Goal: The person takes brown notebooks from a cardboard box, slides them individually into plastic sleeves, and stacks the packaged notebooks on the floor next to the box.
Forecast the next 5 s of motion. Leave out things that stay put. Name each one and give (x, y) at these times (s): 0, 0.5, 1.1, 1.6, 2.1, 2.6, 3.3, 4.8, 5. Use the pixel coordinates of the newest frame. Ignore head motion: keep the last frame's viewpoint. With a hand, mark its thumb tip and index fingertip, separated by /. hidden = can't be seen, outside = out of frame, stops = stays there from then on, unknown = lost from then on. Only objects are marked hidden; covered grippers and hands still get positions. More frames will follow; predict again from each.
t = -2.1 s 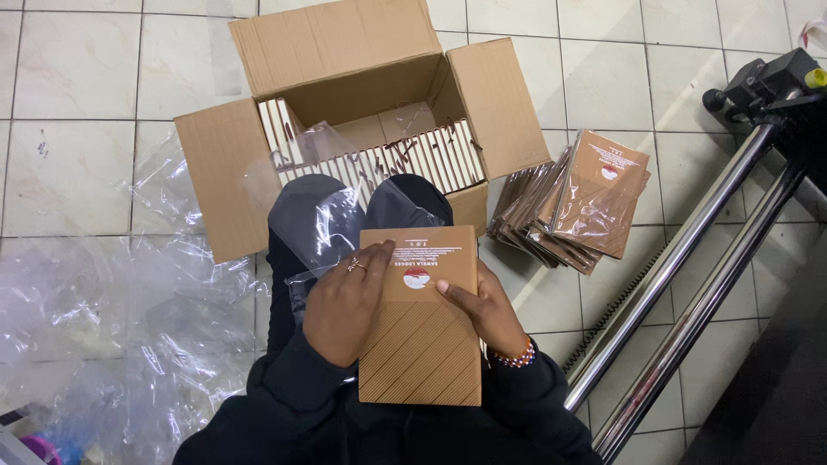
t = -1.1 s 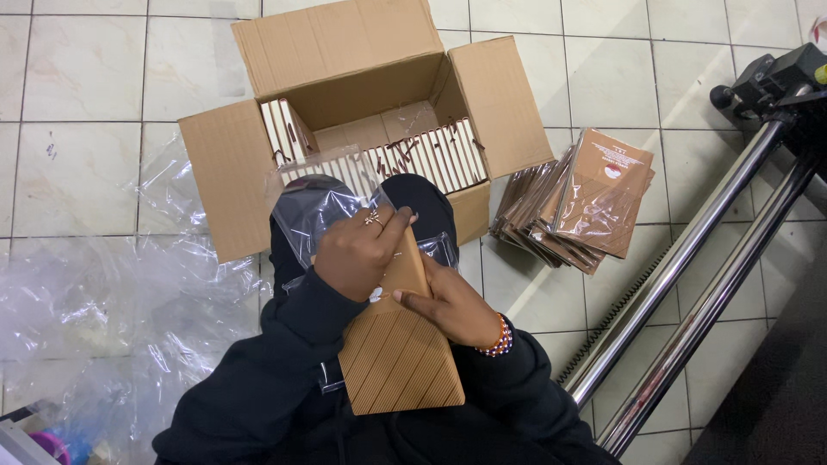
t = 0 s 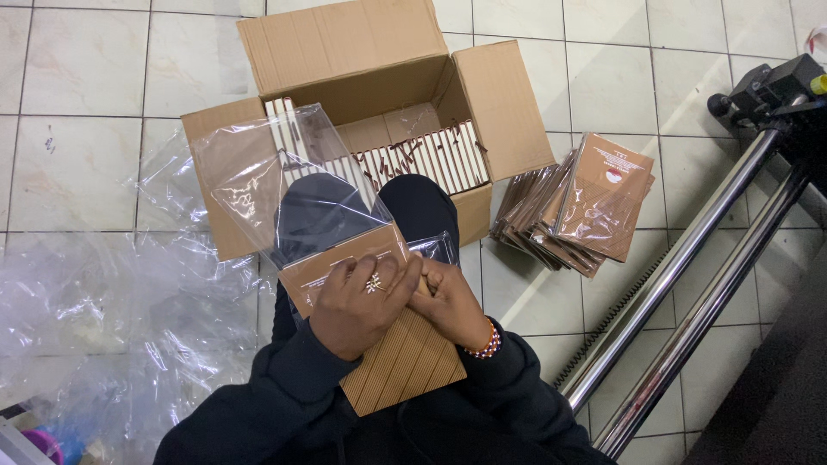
brown notebook with white logo: (375, 320) (380, 314) (390, 297) (379, 300) (367, 261) (362, 256) (373, 249) (355, 244) (352, 246)
clear plastic sleeve: (295, 194) (324, 189) (355, 148) (340, 165) (360, 158) (347, 150) (300, 177) (290, 163) (286, 165)
left hand: (406, 282)/(413, 262) (353, 273)/(358, 267) (364, 278)/(370, 284) (359, 255)/(363, 258) (369, 227)/(375, 224) (401, 251)/(401, 241) (346, 246)/(346, 243) (361, 245)/(367, 229) (360, 245)/(366, 231)
right hand: (389, 286)/(395, 288) (407, 280)/(403, 266) (423, 269)/(426, 259) (427, 297)/(400, 266) (388, 320)/(407, 261) (398, 316)/(408, 250) (427, 295)/(419, 283) (374, 316)/(380, 308) (375, 316)/(381, 273)

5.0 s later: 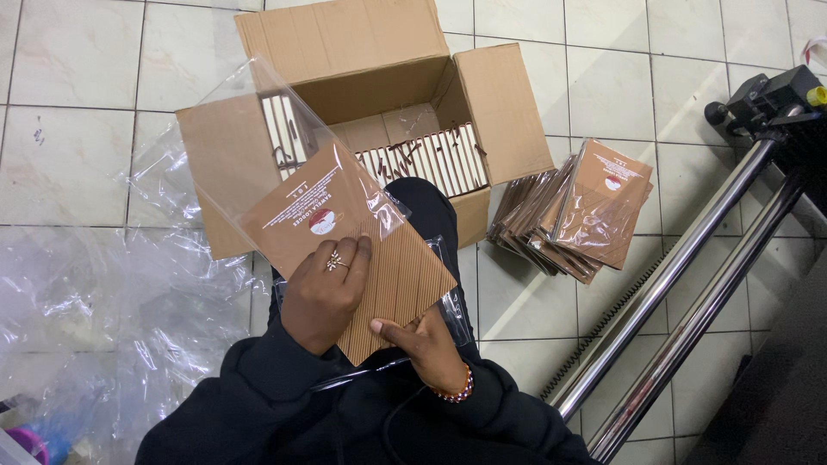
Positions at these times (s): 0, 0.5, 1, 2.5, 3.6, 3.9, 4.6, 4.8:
brown notebook with white logo: (350, 251) (348, 236) (341, 241) (358, 238) (453, 174) (388, 230) (388, 225) (370, 222)
clear plastic sleeve: (284, 168) (302, 184) (308, 197) (353, 226) (453, 180) (386, 236) (387, 233) (370, 230)
left hand: (358, 250)/(365, 237) (371, 270)/(380, 240) (385, 262)/(394, 246) (385, 292)/(393, 276) (421, 321)/(432, 312) (375, 331)/(370, 327) (338, 317)/(342, 330) (354, 325)/(359, 338)
right hand: (371, 322)/(378, 278) (370, 315)/(406, 332) (375, 333)/(373, 296) (392, 312)/(407, 320) (432, 285)/(428, 306) (370, 322)/(362, 293) (411, 303)/(402, 275) (408, 295)/(400, 269)

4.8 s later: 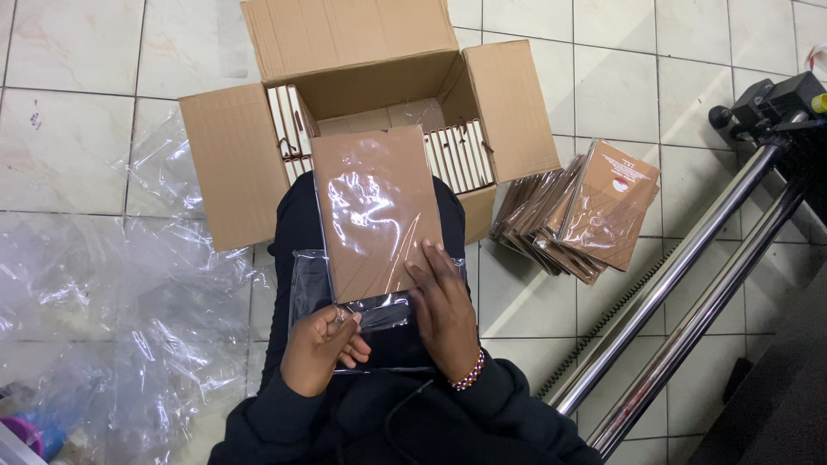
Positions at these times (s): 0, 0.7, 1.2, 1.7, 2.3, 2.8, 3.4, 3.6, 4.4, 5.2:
brown notebook with white logo: (377, 213) (377, 206) (376, 215) (375, 209) (370, 209) (370, 204) (366, 203) (371, 206) (407, 317) (623, 198)
clear plastic sleeve: (377, 221) (378, 212) (376, 217) (375, 209) (370, 209) (370, 204) (366, 203) (371, 206) (407, 317) (623, 198)
left hand: (358, 316)/(363, 330) (334, 328)/(324, 291) (331, 310)/(337, 305) (329, 285)/(325, 299) (297, 285)/(293, 295) (364, 311)/(384, 273) (349, 303)/(352, 269) (343, 296)/(345, 273) unknown
right hand: (414, 288)/(408, 262) (425, 315)/(425, 289) (431, 286)/(430, 291) (426, 271)/(432, 279) (426, 262)/(440, 269) (424, 267)/(441, 264) (400, 301)/(424, 252) (417, 292)/(452, 242) (520, 272)/(526, 259) (630, 232)/(668, 225)

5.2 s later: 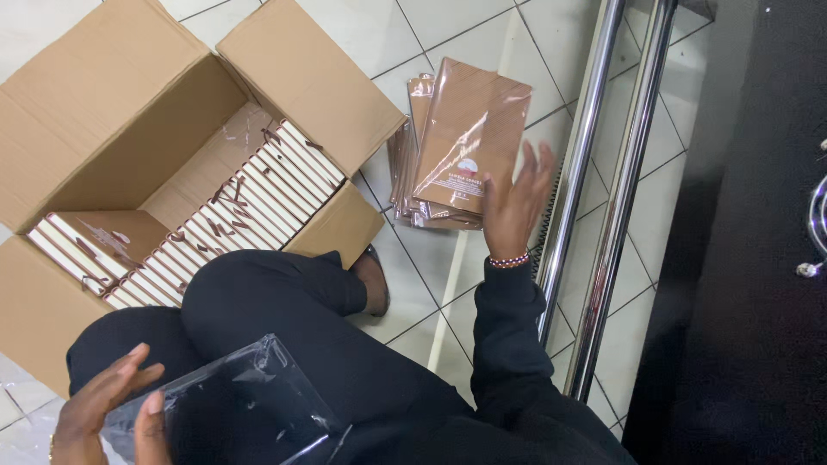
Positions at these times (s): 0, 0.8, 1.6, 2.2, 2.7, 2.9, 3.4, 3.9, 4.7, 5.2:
pair of brown notebooks: (88, 245) (88, 245) (168, 196) (157, 209) (186, 205) (198, 205) (141, 223) outside (100, 356) outside
brown notebook with white logo: (65, 261) (65, 261) (65, 261) (65, 261) (65, 261) (65, 261) (65, 261) (65, 261) (87, 218) outside
left hand: (162, 389)/(139, 359) (1, 443)/outside (141, 261)/(149, 228) (109, 272)/(81, 228) (99, 287)/(57, 271) (94, 291)/(65, 273) (98, 294)/(75, 272) (38, 336)/(27, 312) (104, 246)/(44, 223) outside
right hand: (489, 176)/(522, 146) (385, 225)/(380, 202) (331, 259)/(322, 240) (233, 194)/(229, 169) (200, 167)/(230, 150) (207, 172)/(241, 155) (169, 205)/(195, 153) (49, 227)/(2, 177) (345, 276)/(339, 240) (254, 348)/(259, 282)

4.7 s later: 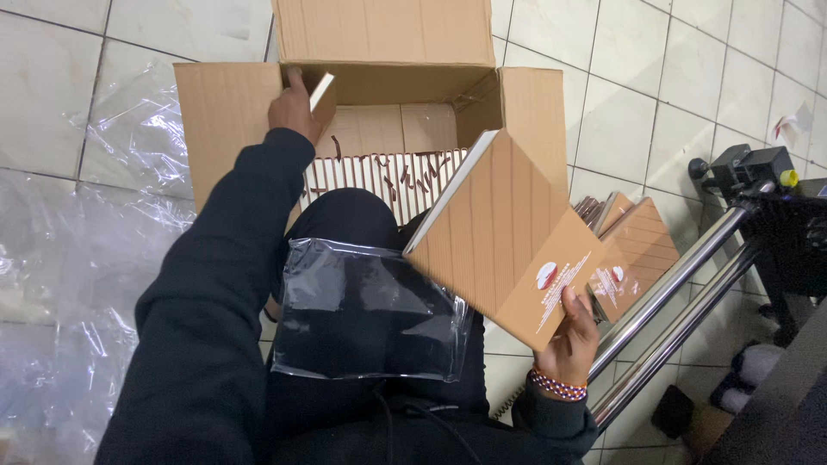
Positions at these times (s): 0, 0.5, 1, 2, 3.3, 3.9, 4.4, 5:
pair of brown notebooks: (507, 240) (456, 326) (553, 398) stops
brown notebook with white logo: (318, 94) (21, 158) (419, 385) (429, 320) stops
clear plastic sleeve: (370, 311) (370, 311) hidden hidden (407, 258) (383, 282) (401, 299) (387, 344)
left hand: (309, 121)/(297, 76) outside (293, 384)/(277, 345) unknown
right hand: (566, 294)/(564, 267) (495, 297)/(502, 253) (538, 358)/(493, 319) (485, 313)/(500, 281) (474, 445)/(500, 409) (466, 428)/(472, 416) (503, 423)/(498, 425) outside

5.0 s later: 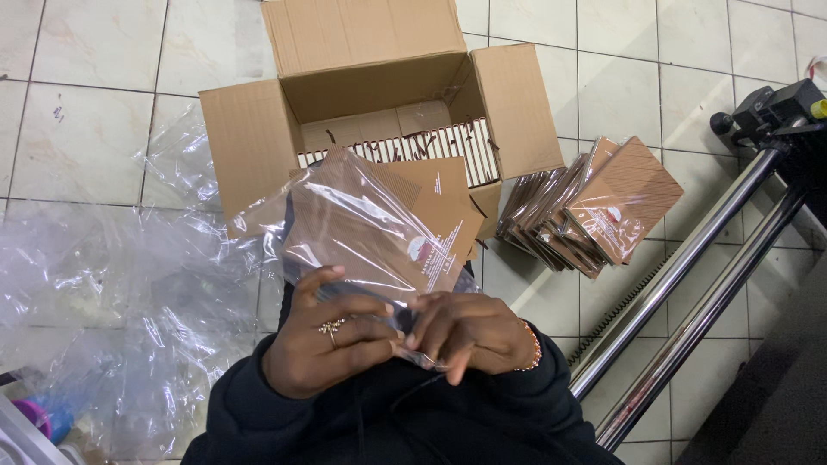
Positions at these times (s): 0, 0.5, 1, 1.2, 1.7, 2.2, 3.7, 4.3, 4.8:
brown notebook with white logo: (385, 230) (385, 230) (385, 230) (385, 230) (385, 230) (390, 233) (490, 277) (434, 265) (480, 270)
clear plastic sleeve: (349, 252) (402, 321) (378, 275) (360, 260) (392, 177) (353, 164) (305, 193) (286, 190) (319, 188)
left hand: (379, 335)/(393, 336) (295, 284)/(324, 289) (236, 252)/(259, 266) (216, 235)/(237, 249) (412, 288)/(423, 255) (317, 227)/(331, 218) (326, 238)/(319, 230) (283, 227)/(280, 220) (367, 244)/(371, 241)
right hand: (457, 369)/(454, 367) (578, 344)/(561, 331) (507, 316)/(496, 284) (470, 290)/(474, 289) (411, 268)/(416, 290) (424, 250)/(448, 208) (497, 332)/(485, 341) (417, 324)/(408, 326) (469, 313)/(452, 348)

